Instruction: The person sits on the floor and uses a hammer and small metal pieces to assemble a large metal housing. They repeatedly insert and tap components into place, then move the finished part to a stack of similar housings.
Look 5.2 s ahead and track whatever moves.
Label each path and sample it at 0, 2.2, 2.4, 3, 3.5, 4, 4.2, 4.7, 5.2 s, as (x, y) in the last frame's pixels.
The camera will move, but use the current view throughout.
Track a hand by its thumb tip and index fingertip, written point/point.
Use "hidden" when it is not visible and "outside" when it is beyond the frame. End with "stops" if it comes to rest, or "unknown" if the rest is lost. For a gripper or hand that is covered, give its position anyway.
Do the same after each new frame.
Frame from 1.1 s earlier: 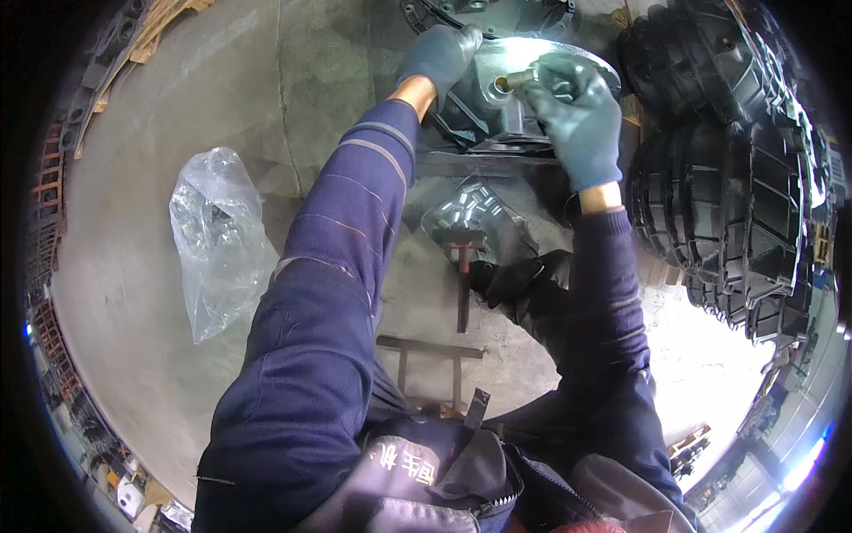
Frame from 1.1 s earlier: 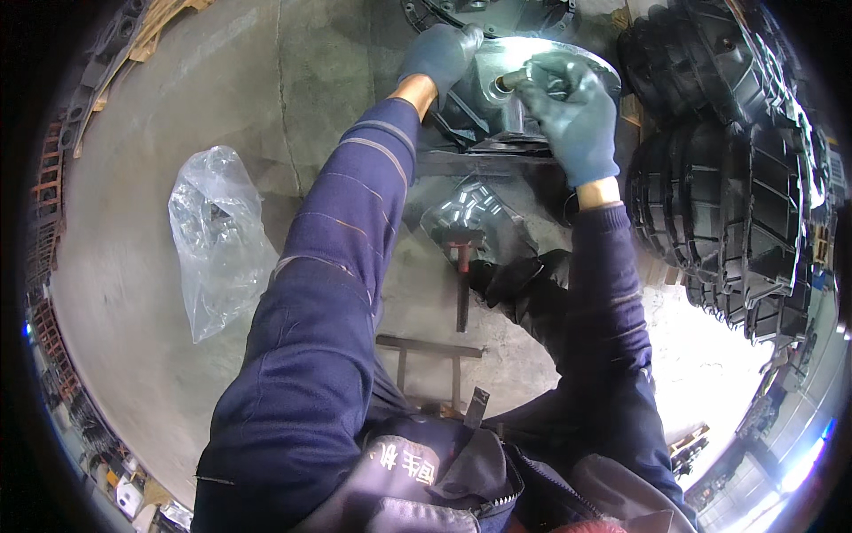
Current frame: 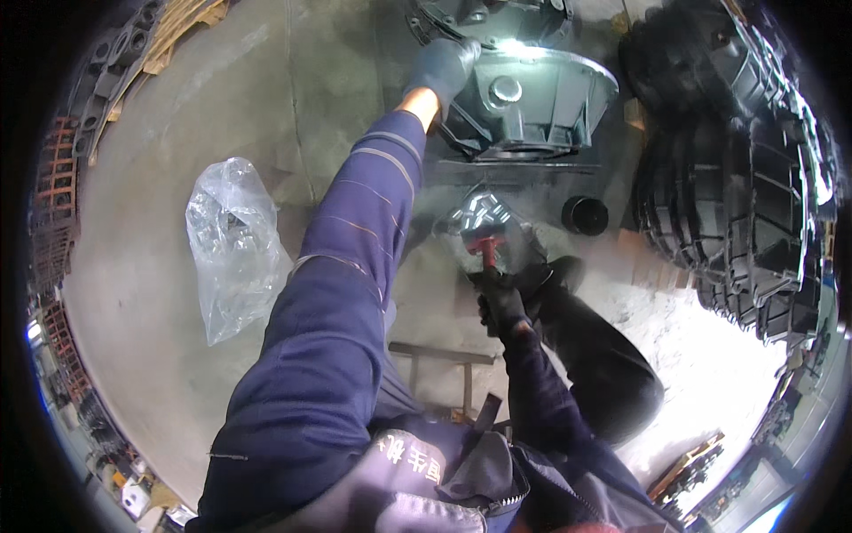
red-headed hammer with black grip: (490, 264) (529, 114) (660, 28) hidden hidden (735, 15) (710, 112) hidden hidden
right hand: (483, 276)/(484, 283) (566, 171)/(586, 163) (660, 117)/(675, 107) (754, 88)/(743, 80) (726, 90)/(728, 87) (701, 104)/(703, 106) (650, 131)/(657, 129) (687, 106)/(690, 97) (704, 93)/(705, 87)

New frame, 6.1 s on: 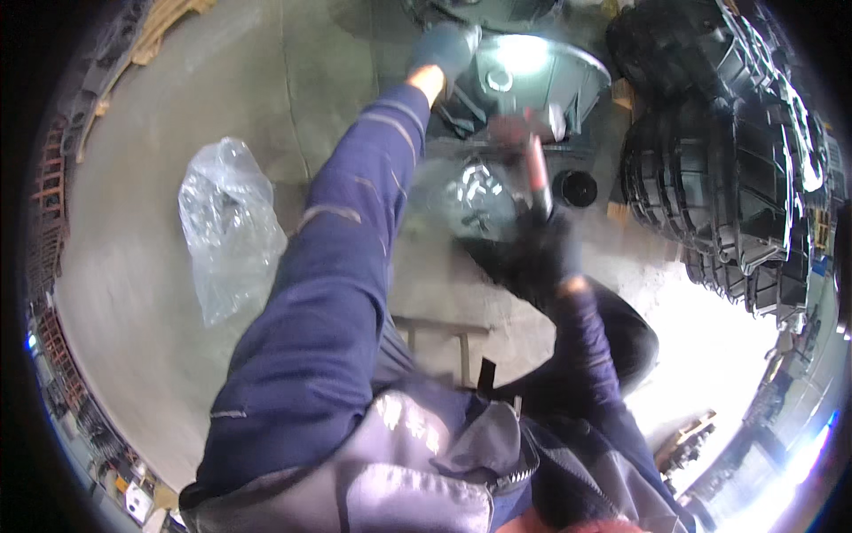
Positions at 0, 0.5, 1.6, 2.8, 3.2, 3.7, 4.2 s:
red-headed hammer with black grip: (535, 160) (489, 226) (488, 246) stops
large dark metal bell housing: (519, 88) (519, 98) (514, 92) (521, 87) (502, 99) (519, 96) (535, 93)
steel bushing driver punch: (499, 80) (499, 80) (563, 137) hidden hidden hidden hidden
left hand: (475, 27)/(460, 38) outside/(461, 7) (449, 45)/(441, 44) (512, 15)/(498, 15) (447, 12)/(436, 24) (511, 24)/(478, 32) (541, 18)/(502, 35)
right hand: (525, 221)/(532, 224) (468, 248)/(476, 251) (539, 138)/(550, 131) (545, 122)/(523, 112) (511, 113)/(502, 100) (564, 127)/(537, 108) (569, 129)/(538, 108)

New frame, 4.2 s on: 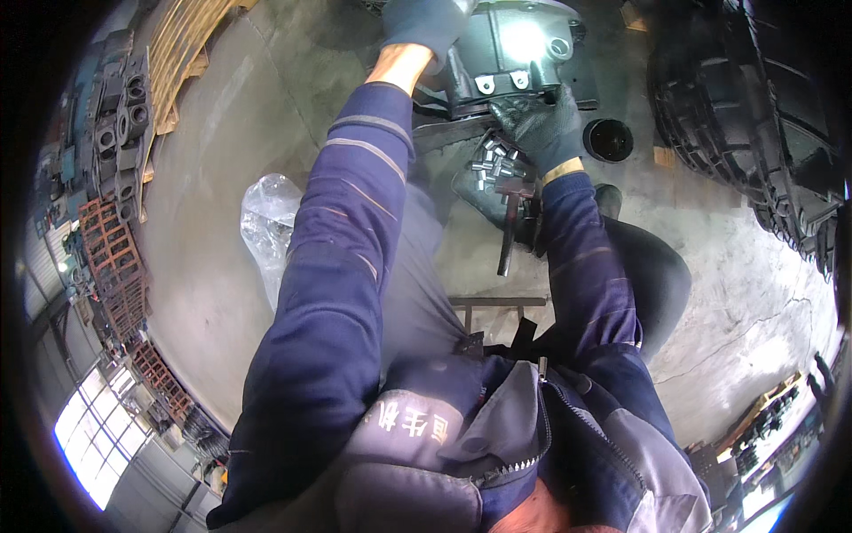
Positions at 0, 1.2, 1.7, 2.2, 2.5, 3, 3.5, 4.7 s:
large dark metal bell housing: (509, 56) (486, 62) (453, 72) stops
small brass-lined metal bushing: hidden hidden (578, 99) (588, 101) (602, 96) (592, 112) (596, 109) (596, 117)
left hand: outside/(443, 11) outside/(416, 22) (539, 55)/(527, 45) (560, 88)/(576, 86) (571, 89)/(589, 76) (573, 96)/(577, 62) (568, 95)/(574, 56) (580, 97)/(587, 63)
right hand: (564, 81)/(524, 68) (534, 212)/(542, 209) (580, 119)/(591, 104) (592, 123)/(603, 86) (599, 114)/(613, 77) (597, 125)/(602, 88) (604, 123)/(606, 86) (601, 125)/(601, 95)

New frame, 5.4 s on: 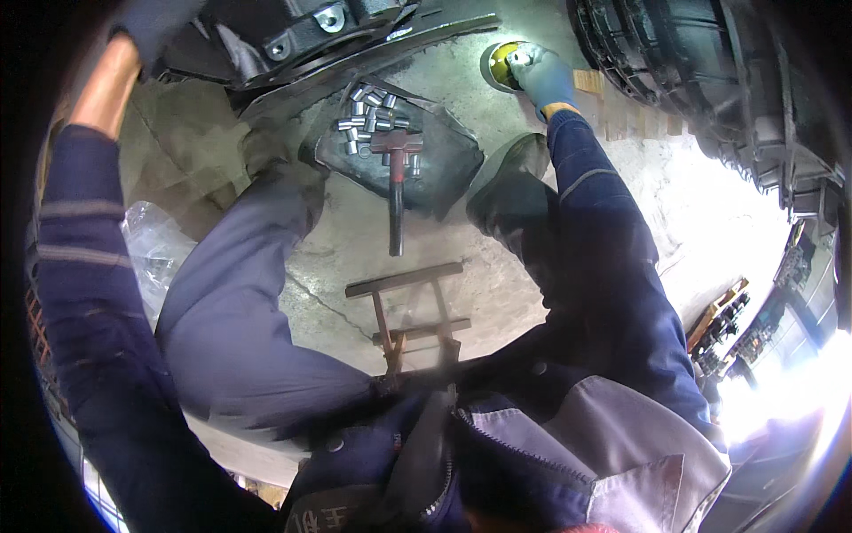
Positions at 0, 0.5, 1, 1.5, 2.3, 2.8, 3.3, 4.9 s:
red-headed hammer with black grip: (397, 176) (397, 176) (397, 176) (397, 176) (397, 176) (397, 176) (397, 176) (542, 51)
large dark metal bell housing: (300, 33) (296, 18) (293, 4) outside (277, 8) (274, 9) (275, 8) outside
small brass-lined metal bushing: (514, 59) (506, 63) (522, 56) outside outside outside outside outside
right hand: (514, 58)/(525, 53) (507, 63)/(514, 56) (516, 56)/(527, 52) outside outside outside outside (500, 169)/(493, 165)

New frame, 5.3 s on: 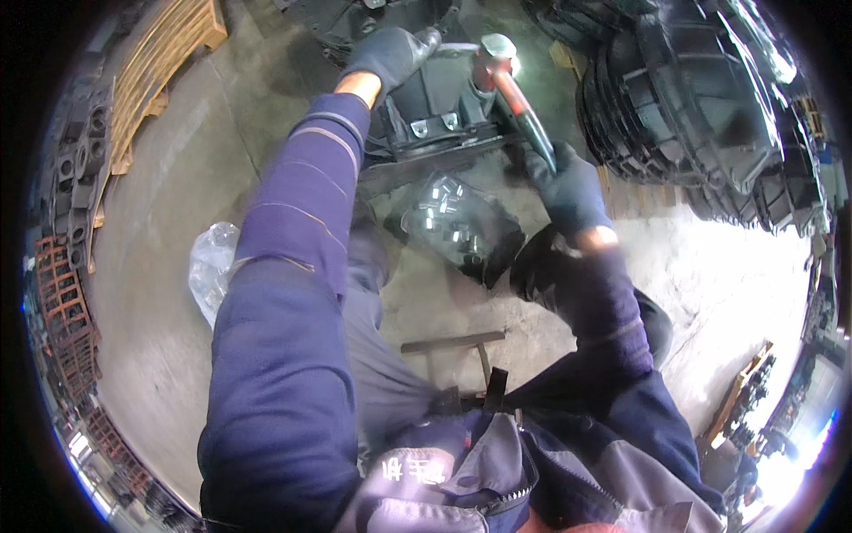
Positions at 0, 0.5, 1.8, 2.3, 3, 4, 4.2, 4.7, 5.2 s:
red-headed hammer with black grip: (511, 93) (522, 99) (458, 240) (454, 246) (454, 246) (455, 240) (474, 228) (749, 51) hidden
large dark metal bell housing: (433, 99) (432, 100) (411, 135) (436, 96) (432, 99) (427, 98) (433, 99) stops
steel bushing driver punch: hidden hidden hidden (468, 255) (491, 80) stops
right hand: (530, 155)/(546, 154) (540, 165)/(556, 161) (471, 252)/(481, 257) (467, 239)/(474, 244) (504, 67)/(503, 84) (448, 275)/(446, 281) (472, 259)/(466, 266) (642, 89)/(654, 75) (683, 46)/(682, 28)

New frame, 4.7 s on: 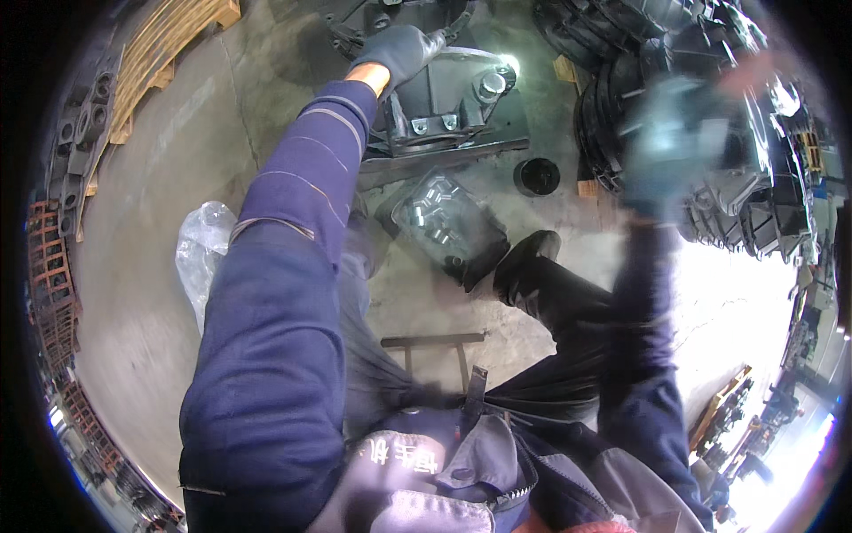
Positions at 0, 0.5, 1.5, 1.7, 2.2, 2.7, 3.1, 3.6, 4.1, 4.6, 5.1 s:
red-headed hammer with black grip: (745, 77) (784, 67) (720, 24) (526, 104) (592, 73) (652, 60) (696, 20) (644, 30) (549, 106) (532, 119) (476, 240)
right hand: (638, 106)/(652, 94) (683, 69)/(684, 53) (654, 58)/(667, 66) (562, 139)/(574, 133) (585, 116)/(597, 110) (594, 99)/(607, 102) (642, 61)/(664, 60) (623, 93)/(641, 91) (564, 174)/(579, 166) (541, 182)/(555, 183) (465, 269)/(476, 263)

